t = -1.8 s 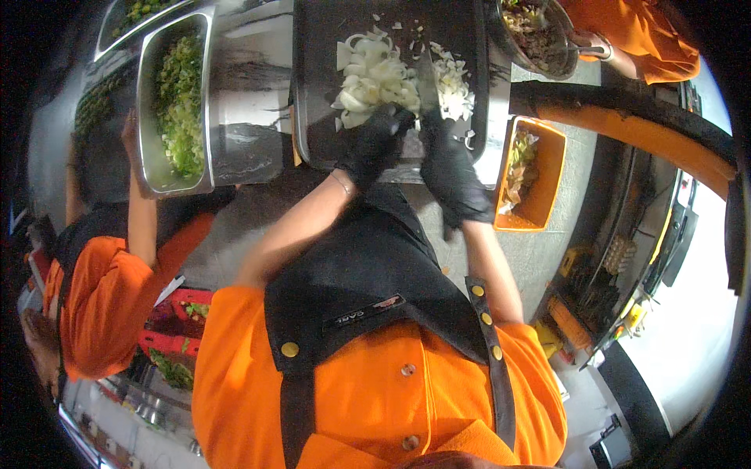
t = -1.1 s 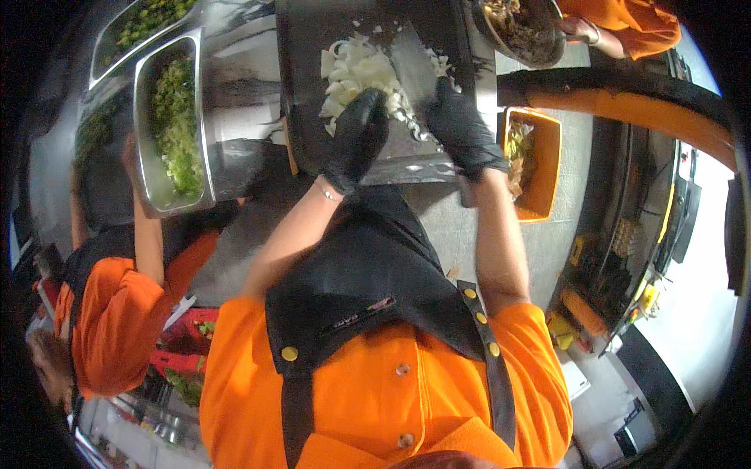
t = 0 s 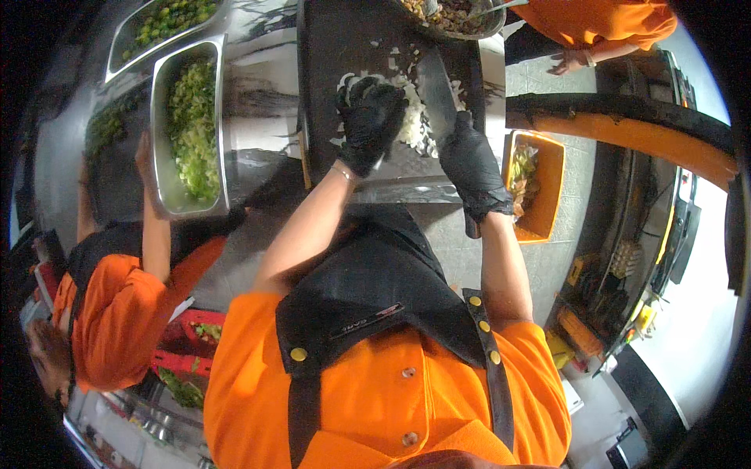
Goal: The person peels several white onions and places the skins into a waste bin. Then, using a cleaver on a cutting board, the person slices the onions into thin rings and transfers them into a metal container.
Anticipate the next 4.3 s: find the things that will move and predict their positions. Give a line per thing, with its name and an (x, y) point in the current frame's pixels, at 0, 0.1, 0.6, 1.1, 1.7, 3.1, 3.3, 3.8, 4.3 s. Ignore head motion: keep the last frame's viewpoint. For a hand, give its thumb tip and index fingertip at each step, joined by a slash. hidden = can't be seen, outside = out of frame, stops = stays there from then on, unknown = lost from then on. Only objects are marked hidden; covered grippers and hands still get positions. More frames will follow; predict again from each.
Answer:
steel cleaver: (437, 94) (424, 96) (407, 81) (469, 123) (481, 135) (453, 96) (467, 108) (483, 119) (429, 90)
pile of sliced white onion: (390, 110) (383, 109) (384, 102) (429, 107) (429, 107) (429, 107) (429, 107) (429, 107) (392, 126)
left hand: (398, 107)/(399, 98) (396, 107)/(397, 101) (392, 109)/(392, 99) (455, 95)/(454, 80) (387, 68)/(409, 64) (445, 102)/(446, 91) (440, 93)/(445, 77) outside (376, 98)/(378, 84)
right hand: (448, 138)/(455, 124) (441, 135)/(445, 124) (415, 137)/(424, 119) (468, 160)/(469, 153) (477, 168)/(484, 154) (447, 143)/(456, 125) (467, 161)/(476, 142) (481, 158)/(483, 155) (442, 138)/(444, 125)

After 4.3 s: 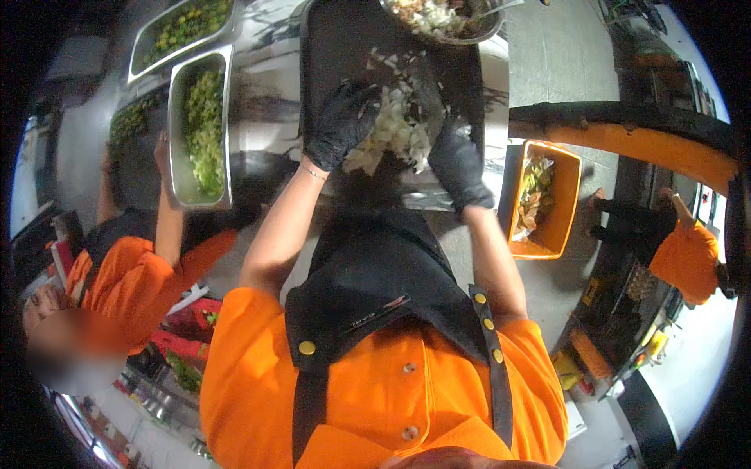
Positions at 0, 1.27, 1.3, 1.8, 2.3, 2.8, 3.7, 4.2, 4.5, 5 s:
steel cleaver: (428, 96) (428, 106) (432, 107) (468, 102) (452, 91) (445, 98) (405, 80) (399, 95) (391, 93) (386, 95)
pile of sliced white onion: (385, 131) (374, 113) (374, 113) (374, 113) (374, 113) (371, 105) (371, 116) stops
left hand: (376, 105)/(379, 91) (437, 11)/(433, 5) (439, 11)/(434, 5) (432, 123)/(445, 105) (428, 125)/(436, 119) (425, 120)/(429, 105) (389, 107)/(390, 99) (382, 104)/(381, 97) (378, 106)/(377, 97) (369, 104)/(369, 96)
right hand: (440, 144)/(443, 132) (442, 152)/(447, 140) (443, 154)/(449, 142) (471, 148)/(479, 138) (451, 145)/(460, 129) (440, 150)/(453, 135) (400, 132)/(409, 116) (395, 139)/(404, 125) (387, 139)/(400, 128) (382, 140)/(392, 126)

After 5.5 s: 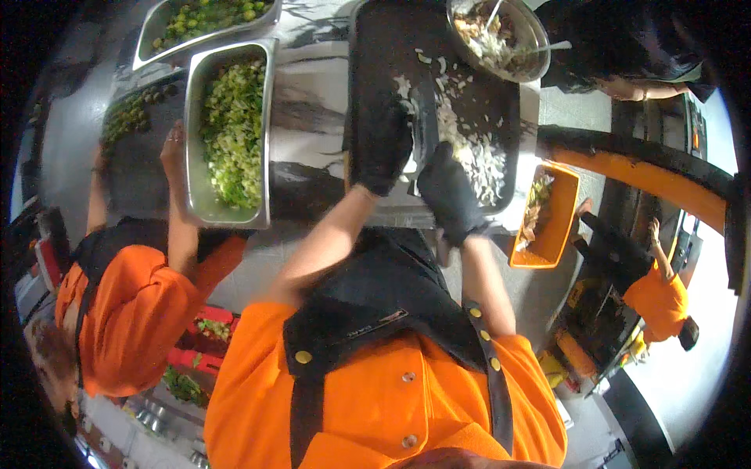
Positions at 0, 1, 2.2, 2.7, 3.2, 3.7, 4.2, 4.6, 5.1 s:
steel cleaver: (427, 115) (419, 117) (411, 127) (409, 103) (413, 90) (429, 106) (429, 114) (425, 128) (436, 114)
pile of sliced white onion: (413, 131) (419, 140) (420, 122) (395, 115) (398, 115) (400, 127) (404, 123) stops
left hand: (411, 126)/(406, 106) (399, 121)/(401, 114) (389, 145)/(390, 125) (384, 139)/(391, 135) (386, 132)/(393, 130) (409, 166)/(413, 157) (409, 164)/(407, 152) (404, 165)/(409, 154) (393, 95)/(390, 76)
right hand: (422, 162)/(436, 153) (417, 167)/(431, 146) (414, 153)/(427, 135) (417, 158)/(427, 142) (418, 141)/(426, 123) (447, 163)/(452, 145) (436, 169)/(447, 147) (432, 173)/(444, 160) (440, 163)/(448, 147)

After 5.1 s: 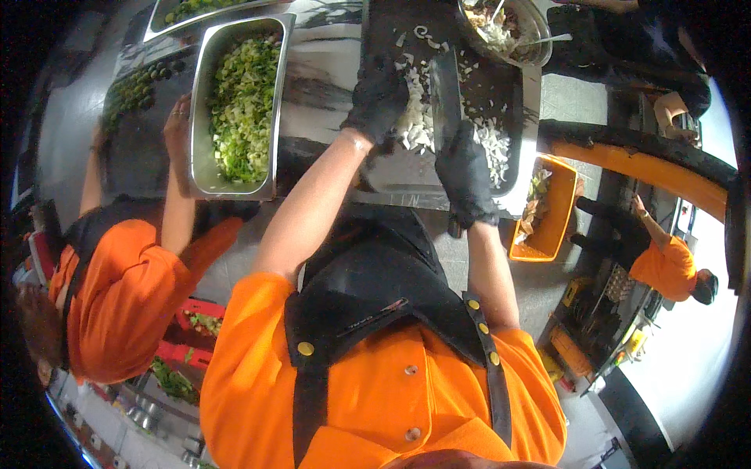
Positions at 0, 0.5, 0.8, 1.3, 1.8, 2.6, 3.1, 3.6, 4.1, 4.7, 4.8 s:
steel cleaver: (445, 94) (431, 89) (431, 91) (429, 91) (426, 80) (420, 97) (419, 105) (445, 80) (431, 99) (445, 96) (447, 112)
pile of sliced white onion: (413, 108) (429, 112) (429, 115) (422, 118) (419, 118) (435, 112) (433, 117) (430, 120) stops
left hand: (402, 77)/(399, 59) (411, 110)/(416, 100) (412, 113)/(415, 102) (408, 113)/(412, 105) (399, 140)/(402, 121) (401, 118)/(407, 114) (397, 116)/(399, 109) (408, 118)/(411, 110) (412, 123)/(411, 123) (394, 120)/(400, 112) (394, 145)/(397, 129)
right hand: (448, 141)/(456, 126) (439, 132)/(445, 118) (436, 138)/(443, 122) (435, 135)/(439, 114) (437, 133)/(443, 117) (427, 150)/(438, 130) (420, 152)/(431, 136) (456, 126)/(457, 115) (436, 142)/(445, 124) (459, 139)/(463, 123) (459, 160)/(464, 142)

